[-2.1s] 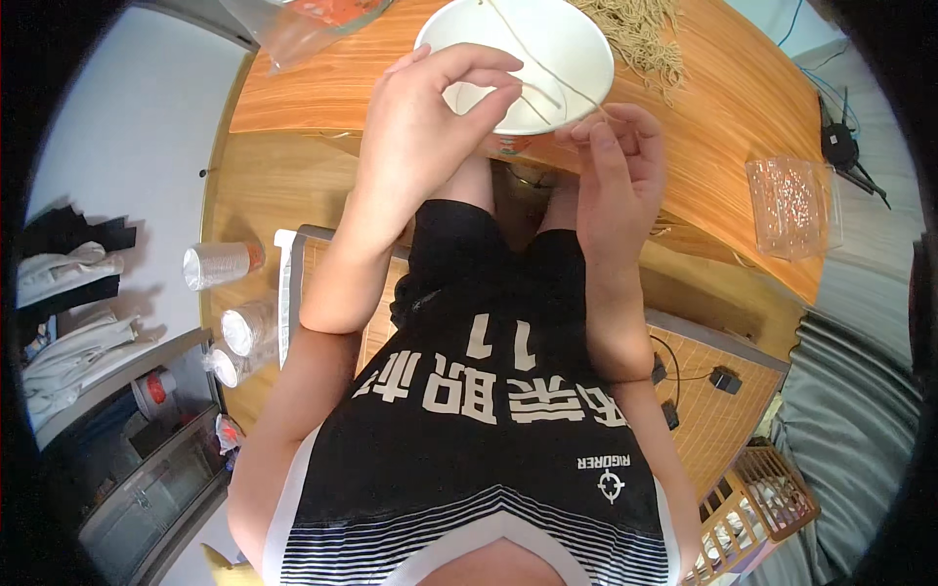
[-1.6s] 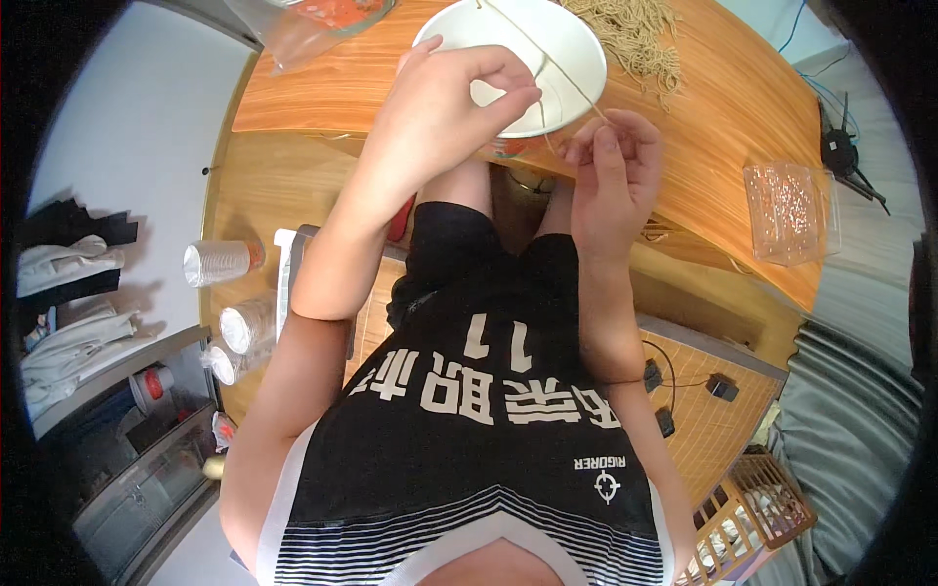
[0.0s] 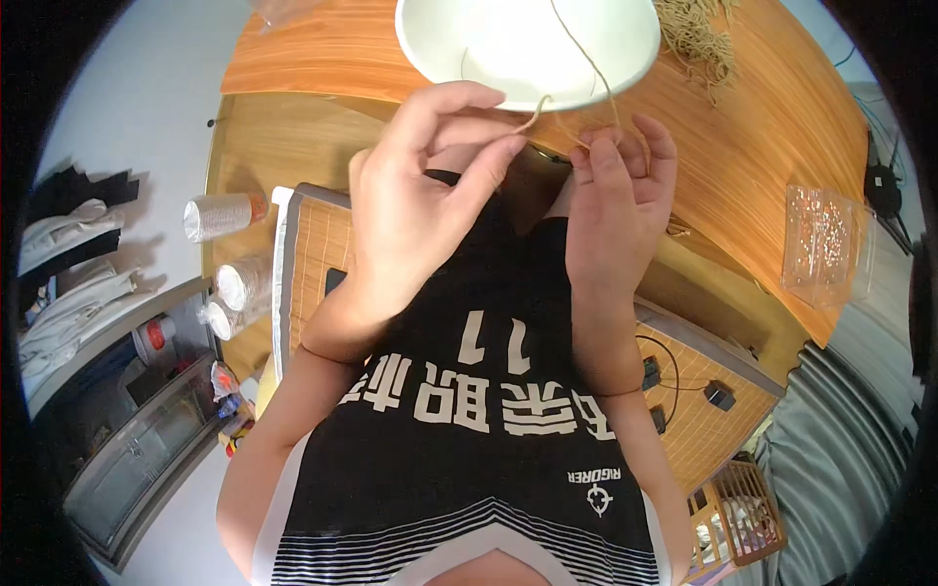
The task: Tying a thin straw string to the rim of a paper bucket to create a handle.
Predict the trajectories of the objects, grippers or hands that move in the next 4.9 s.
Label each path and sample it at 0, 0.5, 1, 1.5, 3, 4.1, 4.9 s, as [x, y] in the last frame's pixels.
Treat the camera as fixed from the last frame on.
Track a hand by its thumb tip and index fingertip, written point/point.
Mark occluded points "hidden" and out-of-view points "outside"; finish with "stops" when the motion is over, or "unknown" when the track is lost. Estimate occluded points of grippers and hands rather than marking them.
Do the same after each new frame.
thin straw string: [608, 97] [586, 118] [579, 111] [560, 132] [561, 115] [567, 93] [577, 90]
left hand: [506, 136]/[482, 99] [500, 138]/[493, 120] [481, 141]/[476, 125] [512, 130]/[508, 119] [508, 139]/[478, 118] [503, 139]/[492, 111] [505, 136]/[510, 116]
right hand: [598, 146]/[630, 115] [559, 148]/[585, 119] [529, 145]/[538, 132] [531, 162]/[533, 147] [542, 152]/[544, 138] [520, 128]/[541, 115] [529, 134]/[539, 122]

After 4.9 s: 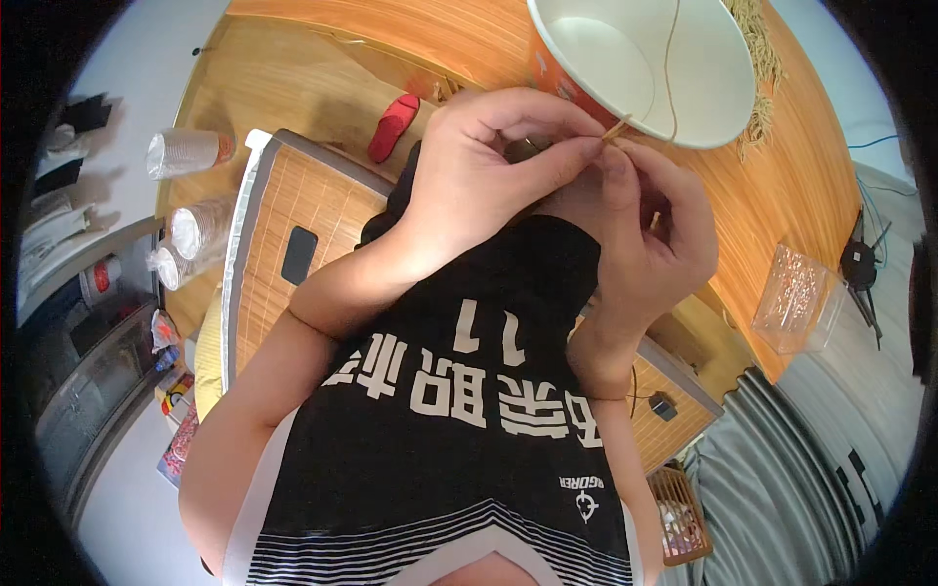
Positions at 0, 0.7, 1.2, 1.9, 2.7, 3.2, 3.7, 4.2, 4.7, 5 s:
thin straw string: [670, 132] [672, 126] [671, 125] [665, 133] [657, 138] [659, 115] stops
orange paper bucket with white interior: [636, 66] [632, 68] [630, 70] [633, 76] [622, 76] [621, 68] [622, 68] [617, 72] stops
left hand: [582, 146]/[591, 127] [579, 157]/[581, 139] [574, 161]/[581, 147] [564, 145]/[576, 133] [554, 153]/[563, 143] [566, 155]/[574, 138] [573, 152]/[581, 128] [568, 155]/[581, 134] [578, 159]/[593, 135] [568, 149]/[590, 133]
right hand: [607, 154]/[623, 146] [610, 148]/[625, 147] [612, 145]/[623, 135] [609, 154]/[614, 129] [595, 159]/[601, 153] [621, 156]/[628, 144] stops

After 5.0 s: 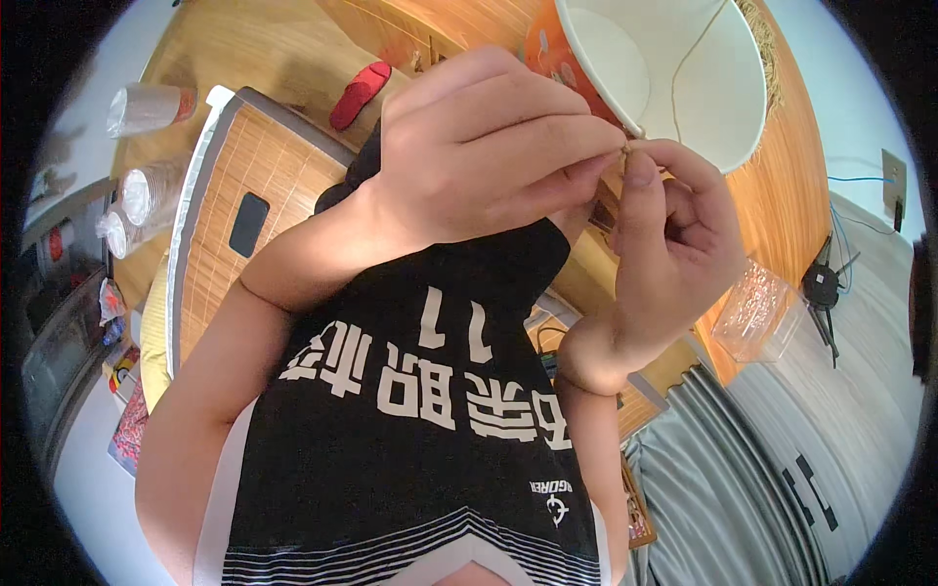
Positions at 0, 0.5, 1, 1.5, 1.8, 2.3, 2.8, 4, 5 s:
orange paper bucket with white interior: [651, 78] [646, 74] [659, 77] [675, 85] [679, 87] [666, 77] [670, 77] [667, 87] [674, 75]
left hand: [576, 141]/[611, 130] [588, 157]/[619, 142] [611, 165]/[625, 135] [631, 158]/[649, 143] [641, 157]/[651, 146] [594, 155]/[621, 138] [599, 157]/[641, 151] [595, 161]/[641, 154] [606, 136]/[638, 126]
right hand: [631, 161]/[636, 153] [651, 155]/[651, 146] [656, 160]/[652, 152] [652, 156]/[648, 143] [636, 181]/[636, 167] [659, 162]/[660, 150] [662, 160]/[661, 146] [688, 173]/[677, 168] [688, 154]/[683, 153]

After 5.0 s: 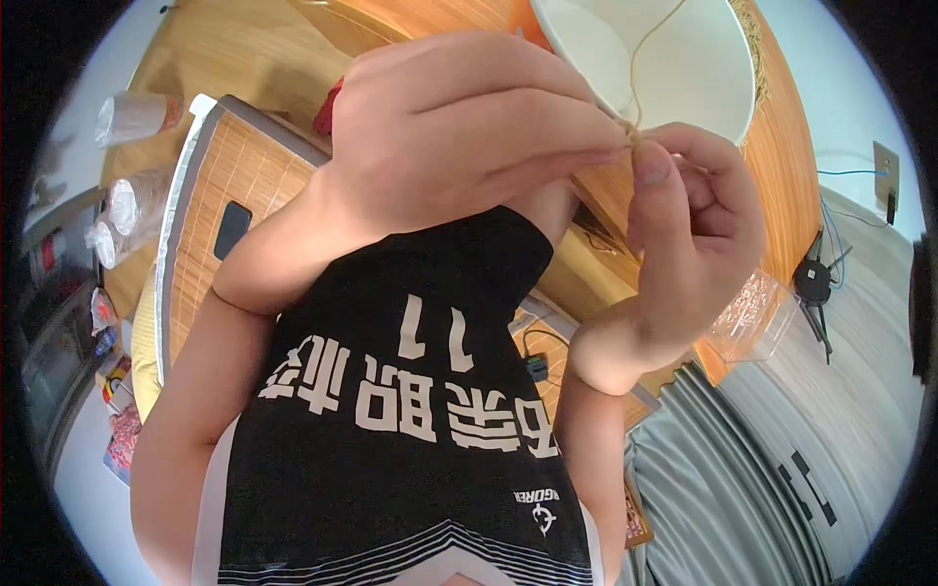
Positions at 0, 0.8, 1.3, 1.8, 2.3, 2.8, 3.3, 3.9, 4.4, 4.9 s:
thin straw string: [638, 111] [620, 99] [645, 131] [649, 171] [647, 170] [687, 174] [667, 175] [681, 190] [633, 156] [613, 152]
orange paper bucket with white interior: [642, 62] [636, 61] [633, 54] [630, 56] [629, 57] [631, 55] [631, 56] [633, 60] [627, 54] [622, 53]
left hand: [572, 131]/[603, 118] [547, 127]/[553, 100] [560, 123]/[559, 98] [546, 126]/[549, 109] [548, 126]/[550, 109] [559, 128]/[562, 111] [561, 123]/[562, 106] [563, 122]/[561, 106] [553, 114]/[557, 103] [522, 87]/[530, 84]
right hand: [661, 145]/[656, 144] [587, 135]/[591, 129] [616, 156]/[634, 151] [602, 177]/[632, 171] [614, 181]/[626, 184] [660, 183]/[661, 171] [640, 182]/[646, 177] [656, 200]/[655, 201] [577, 145]/[597, 140] [565, 144]/[579, 124]

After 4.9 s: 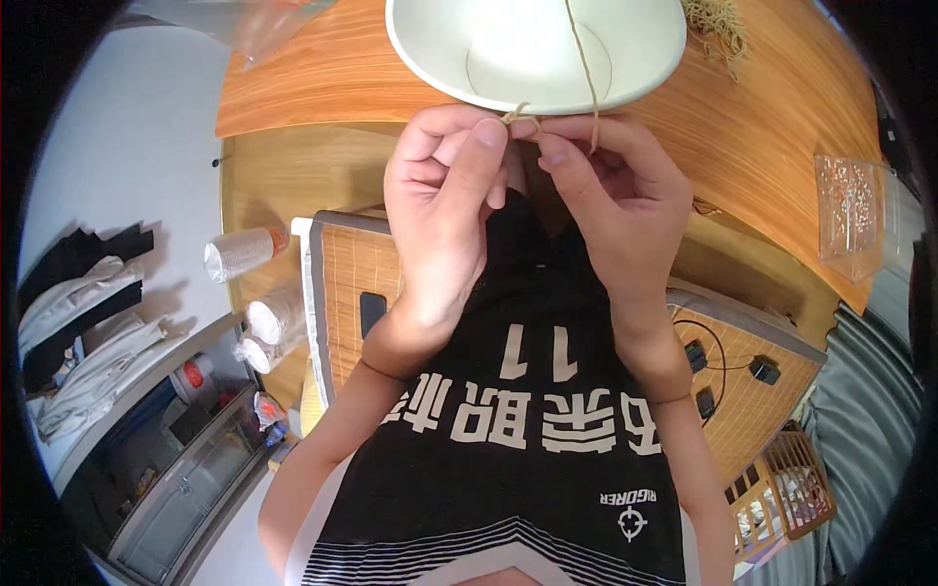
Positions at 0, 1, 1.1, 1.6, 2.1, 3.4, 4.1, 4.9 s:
thin straw string: [595, 132] [604, 144] [612, 144] [626, 148] [628, 164] [592, 182] [591, 201] [614, 191]
orange paper bucket with white interior: [536, 45] [546, 56] [551, 55] [567, 57] [574, 62] [545, 62] [586, 81] [589, 84]
left hand: [487, 128]/[491, 122] [502, 136]/[511, 130] [503, 133]/[513, 126] [518, 139]/[523, 127] [517, 140]/[525, 128] [474, 134]/[473, 126] [475, 135]/[481, 143] [480, 143]/[473, 135]
right hand: [552, 150]/[553, 126] [558, 153]/[559, 125] [564, 152]/[562, 121] [584, 160]/[563, 125] [580, 165]/[553, 132] [579, 194]/[582, 202] [566, 237]/[576, 224] [617, 198]/[582, 201]

